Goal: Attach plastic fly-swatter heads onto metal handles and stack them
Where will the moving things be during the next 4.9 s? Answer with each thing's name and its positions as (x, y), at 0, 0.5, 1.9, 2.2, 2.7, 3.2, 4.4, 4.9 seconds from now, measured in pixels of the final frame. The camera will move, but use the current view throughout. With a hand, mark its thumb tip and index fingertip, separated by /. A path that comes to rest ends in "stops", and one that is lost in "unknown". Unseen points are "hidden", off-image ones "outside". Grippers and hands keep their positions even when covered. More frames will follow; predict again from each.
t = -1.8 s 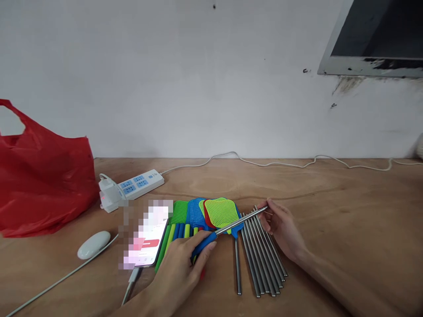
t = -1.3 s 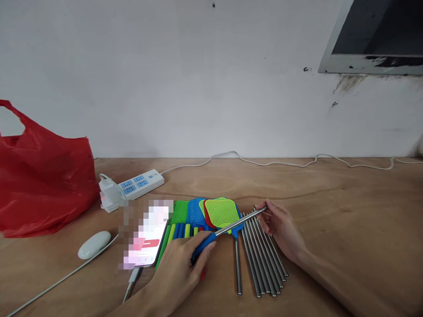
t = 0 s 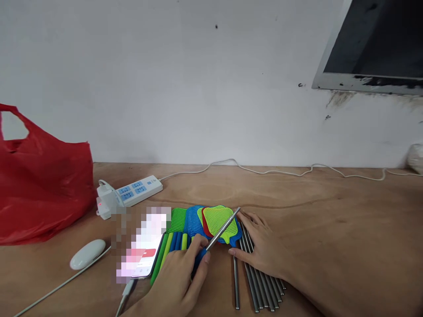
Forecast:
metal handle with blue grip: (209, 247) (206, 245) (210, 243) (213, 243) (216, 246) (220, 247) (234, 233) (229, 239)
blue fly-swatter head: (235, 233) (228, 241) (245, 201) (254, 198) (268, 201) (268, 201) (270, 204) (271, 209)
lime green fly-swatter head: (220, 221) (214, 225) (226, 268) stops
left hand: (207, 255)/(210, 256) (207, 254)/(210, 255) (208, 251)/(208, 255) (209, 254)/(210, 257) (210, 258)/(212, 258) (210, 261)/(214, 252) (214, 259)/(218, 251) unknown
right hand: (233, 248)/(234, 211) (236, 243)/(230, 214) (255, 218)/(256, 212) (255, 215)/(258, 219) (258, 216)/(259, 215) (255, 217)/(257, 220) (256, 220)/(259, 227) (254, 220)/(257, 232)

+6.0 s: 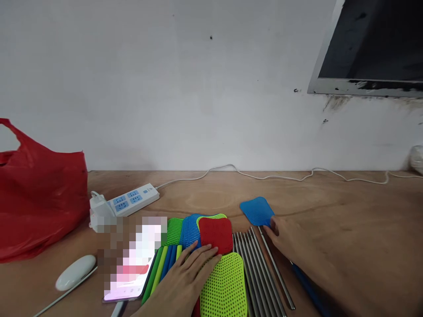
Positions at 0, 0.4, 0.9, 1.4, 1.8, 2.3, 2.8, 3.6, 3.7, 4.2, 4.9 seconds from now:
metal handle with blue grip: (299, 274) (299, 276) (301, 283) stops
lime green fly-swatter head: (224, 286) (223, 285) (215, 260) (212, 251) stops
telescopic metal rod: (277, 269) (277, 269) (281, 277) (278, 269) (274, 266) (262, 241) (262, 241) (260, 237) (255, 236) (246, 247) (243, 254)
lime green handle grip: (186, 259) (186, 259) (186, 259) (186, 259) (189, 301) (189, 300) (189, 284) (204, 281) (206, 281) (203, 282) (204, 285)
left hand: outside/(227, 257) (206, 312)/(228, 258) (205, 288)/(213, 239) (199, 262)/(204, 234) (187, 262)/(190, 267) (190, 260)/(187, 272) (189, 261)/(188, 259) (209, 276)/(211, 261) (213, 280)/(213, 273) (214, 278)/(213, 275) (216, 284)/(213, 286)
right hand: (267, 226)/(275, 234) (263, 228)/(271, 238) (267, 246)/(272, 251) (266, 242)/(276, 246) (258, 234)/(271, 244) (264, 219)/(265, 224) (265, 220)/(264, 225) (265, 214)/(264, 224) (264, 215)/(261, 223) (261, 225)/(253, 232) (249, 244)/(238, 252)

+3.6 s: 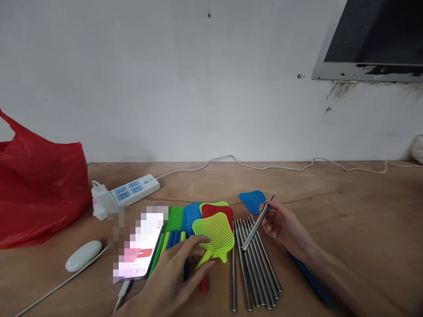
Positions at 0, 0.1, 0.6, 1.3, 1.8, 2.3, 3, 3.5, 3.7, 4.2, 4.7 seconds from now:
lime green fly-swatter head: (214, 233) (214, 233) (214, 233) (214, 233) (214, 233) (216, 235) (208, 225) (209, 226) (208, 224) (204, 218) (209, 224)
telescopic metal rod: (258, 223) (254, 221) (245, 231) (241, 237) (259, 224) (261, 231) (258, 257) (257, 263) (258, 264) (237, 240) (242, 246)
lime green handle grip: (204, 260) (205, 260) (203, 261) (204, 264) (250, 278) (303, 290) (318, 299) (319, 303) (322, 306) (314, 298) (313, 299)
left hand: (209, 257)/(211, 244) (213, 260)/(212, 255) (214, 259)/(213, 257) (216, 264)/(213, 266) (210, 259)/(217, 248) (213, 259)/(209, 222) (207, 240)/(200, 222) (208, 242)/(201, 222) (205, 237)/(198, 217) (194, 225)/(190, 205) (204, 235)/(193, 209)
right hand: (264, 200)/(262, 210) (262, 202)/(259, 210) (260, 210)/(251, 218) (247, 228)/(237, 235) (260, 207)/(255, 222) (249, 212)/(251, 232) (241, 244)/(247, 273) (237, 250)/(242, 282) (238, 249)/(242, 280) (236, 246)/(238, 266) (236, 251)/(235, 266)

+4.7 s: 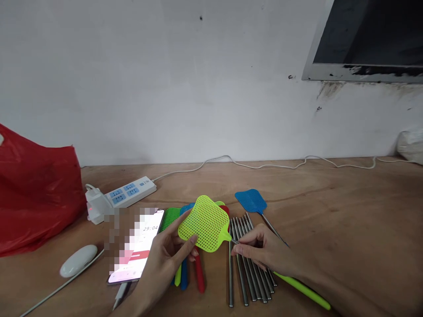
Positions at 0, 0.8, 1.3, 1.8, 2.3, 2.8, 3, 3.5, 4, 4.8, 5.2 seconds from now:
lime green fly-swatter head: (204, 224) (205, 223) (252, 189) (266, 200) (265, 207) (269, 204) (268, 205) (275, 205) (277, 205) (272, 222) (269, 205)
telescopic metal rod: (238, 244) (235, 243) (248, 233) (230, 237) (232, 245) (230, 246) (229, 248) (233, 252) (228, 247) (225, 254) (233, 236)
lime green handle grip: (304, 290) (305, 294) (241, 290) (213, 259) outside outside outside hidden hidden (197, 276) (216, 253)
left hand: (199, 235)/(190, 210) (200, 237)/(190, 211) (198, 229)/(199, 244) (217, 260)/(209, 277) (226, 262)/(213, 282) (221, 270)/(206, 294) (223, 270)/(208, 292) (213, 276)/(201, 300) unknown
right hand: (231, 248)/(232, 263) (231, 247)/(233, 263) (249, 211)/(244, 217) (244, 222)/(238, 221) (241, 229)/(239, 230) (247, 225)/(244, 227) (244, 228)/(239, 231) (250, 228)/(247, 233) (264, 206)/(254, 214) (254, 224)/(236, 237) (242, 217)/(236, 226)

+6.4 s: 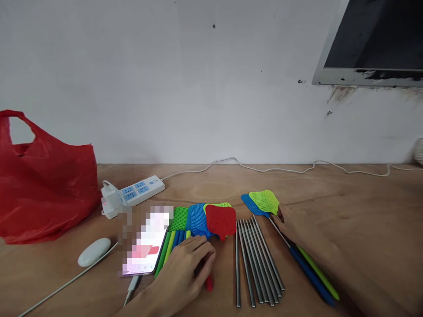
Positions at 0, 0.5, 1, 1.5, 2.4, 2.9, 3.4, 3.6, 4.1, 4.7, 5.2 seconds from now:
lime green fly-swatter head: (264, 201) (264, 201) (266, 202) (267, 201) (279, 205) stops
lime green handle grip: (319, 272) (318, 273) (309, 280) (309, 278) (315, 301) stops
telescopic metal rod: (237, 263) (237, 263) (237, 263) (237, 263) (237, 263) (237, 263) (245, 271) (245, 267) (251, 256) (254, 223) (254, 225)
red handle grip: (209, 283) (209, 283) (209, 283) (209, 283) (209, 283) (206, 267) (205, 263) (209, 259) (217, 261) stops
left hand: (212, 253)/(216, 265) (212, 253)/(214, 266) (212, 256)/(214, 268) (212, 253)/(214, 264) (209, 253)/(198, 264) (211, 259)/(199, 269) (208, 261)/(200, 270) (206, 262)/(201, 271) (210, 266)/(205, 276) (214, 261)/(212, 269) (215, 262)/(212, 269)
right hand: (274, 215)/(278, 219) (271, 216)/(277, 217) (273, 220)/(274, 223) (273, 215)/(274, 218) (246, 254)/(238, 253) (240, 257)/(237, 262) (244, 251)/(243, 249) (244, 249)/(243, 246) (248, 240)/(249, 235) (262, 211)/(260, 216) (259, 216)/(259, 218)

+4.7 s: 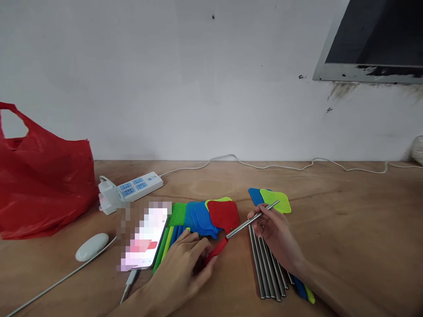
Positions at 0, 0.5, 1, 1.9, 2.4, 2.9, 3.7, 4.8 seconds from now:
telescopic metal rod: (252, 219) (252, 221) (249, 228) (257, 216) (256, 217) (255, 219) (253, 241) (247, 246)
red handle grip: (215, 252) (216, 254) (217, 255) (277, 266) (283, 267) (283, 267) (308, 281) (304, 282)
red fly-swatter head: (223, 215) (223, 215) (223, 215) (223, 215) (222, 239) (226, 243) (211, 218) (204, 220)
left hand: (212, 257)/(209, 265) (213, 258)/(210, 264) (216, 260)/(214, 263) (214, 255)/(224, 226) (211, 263)/(224, 230) (219, 271)/(220, 232) (208, 237)/(205, 216) (195, 219)/(194, 205)
right hand: (260, 207)/(258, 213) (257, 212)/(257, 214) (246, 230)/(247, 229) (255, 207)/(249, 217) (254, 210)/(246, 219) (253, 210)/(246, 221) (244, 231)/(237, 237) (242, 246)/(238, 250)

